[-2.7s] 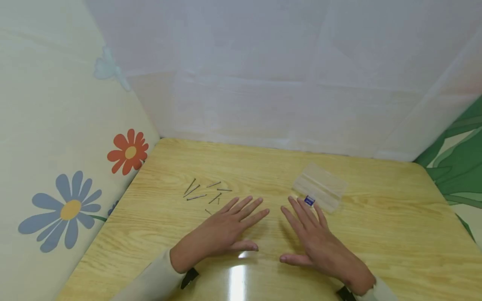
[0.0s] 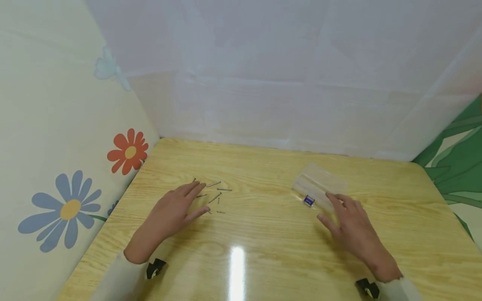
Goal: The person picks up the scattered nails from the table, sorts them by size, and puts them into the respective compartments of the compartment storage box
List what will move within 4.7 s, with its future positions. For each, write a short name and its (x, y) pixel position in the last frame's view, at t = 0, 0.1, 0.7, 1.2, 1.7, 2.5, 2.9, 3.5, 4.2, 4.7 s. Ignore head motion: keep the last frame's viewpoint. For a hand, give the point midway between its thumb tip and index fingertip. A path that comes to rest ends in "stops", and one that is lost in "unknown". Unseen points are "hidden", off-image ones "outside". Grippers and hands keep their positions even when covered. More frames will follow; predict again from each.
long metal nail: (201, 196) (201, 196) (201, 196) (201, 196) (198, 197) (198, 197) (198, 197) (197, 199) (203, 199) (230, 192)
left hand: (198, 197) (194, 196) (183, 196) (185, 199) (183, 200) (183, 199) (182, 200) (179, 204) (186, 203) (213, 196)
right hand: (315, 204) (317, 203) (329, 199) (330, 198) (327, 198) stops

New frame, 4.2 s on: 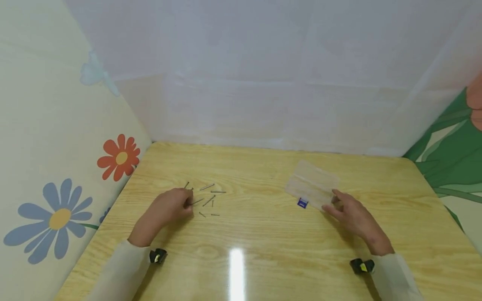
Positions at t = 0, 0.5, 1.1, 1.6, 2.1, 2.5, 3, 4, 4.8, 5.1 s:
long metal nail: (196, 202) (223, 194) (260, 194) (281, 187) (295, 181) (302, 180) stops
left hand: (180, 207) (207, 199) (242, 195) (264, 186) (278, 180) (288, 178) (284, 180) (232, 188) (186, 182) (175, 184)

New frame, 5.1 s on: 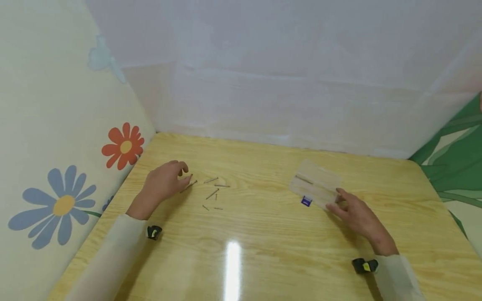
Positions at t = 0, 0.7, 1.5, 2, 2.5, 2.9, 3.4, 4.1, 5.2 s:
long metal nail: (187, 182) (187, 182) (188, 180) (188, 180) (189, 180) (191, 177) (209, 174) (254, 179) (298, 175)
left hand: (179, 177) (172, 184) (173, 187) (173, 188) (173, 189) (176, 186) (192, 182) (235, 184) (279, 178)

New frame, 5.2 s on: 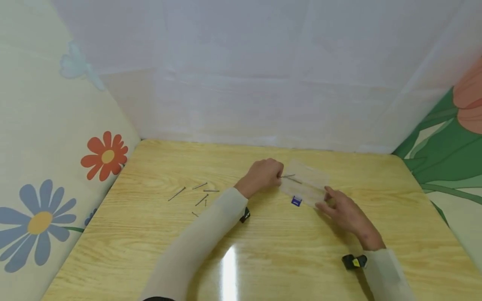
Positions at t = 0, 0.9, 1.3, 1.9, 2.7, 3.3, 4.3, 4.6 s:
left hand: (268, 179) (269, 182) (252, 185) (217, 186) (179, 191) (166, 197) (162, 203) (160, 202)

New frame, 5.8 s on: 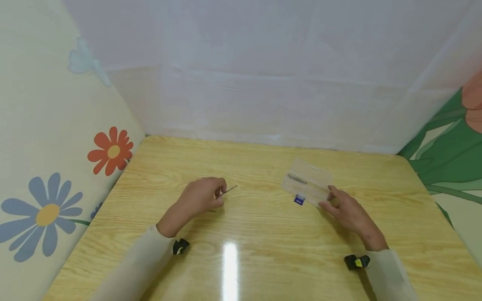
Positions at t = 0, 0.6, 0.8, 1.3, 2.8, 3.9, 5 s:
long metal nail: (228, 191) (261, 191) (267, 188) (281, 184) (298, 179) hidden hidden
left hand: (212, 196) (245, 193) (250, 190) (264, 185) (268, 181) (199, 182) (189, 186)

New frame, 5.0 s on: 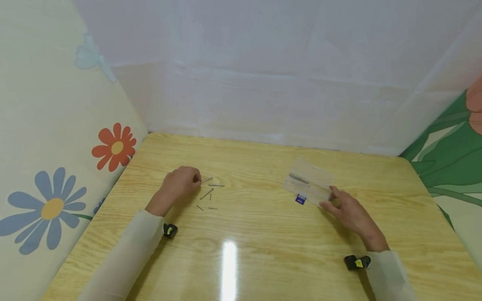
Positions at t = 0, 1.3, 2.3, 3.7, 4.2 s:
medium metal nail: (206, 180) (205, 178) (235, 176) (290, 180) (296, 187)
left hand: (191, 183) (190, 184) (219, 182) (273, 181) (278, 182)

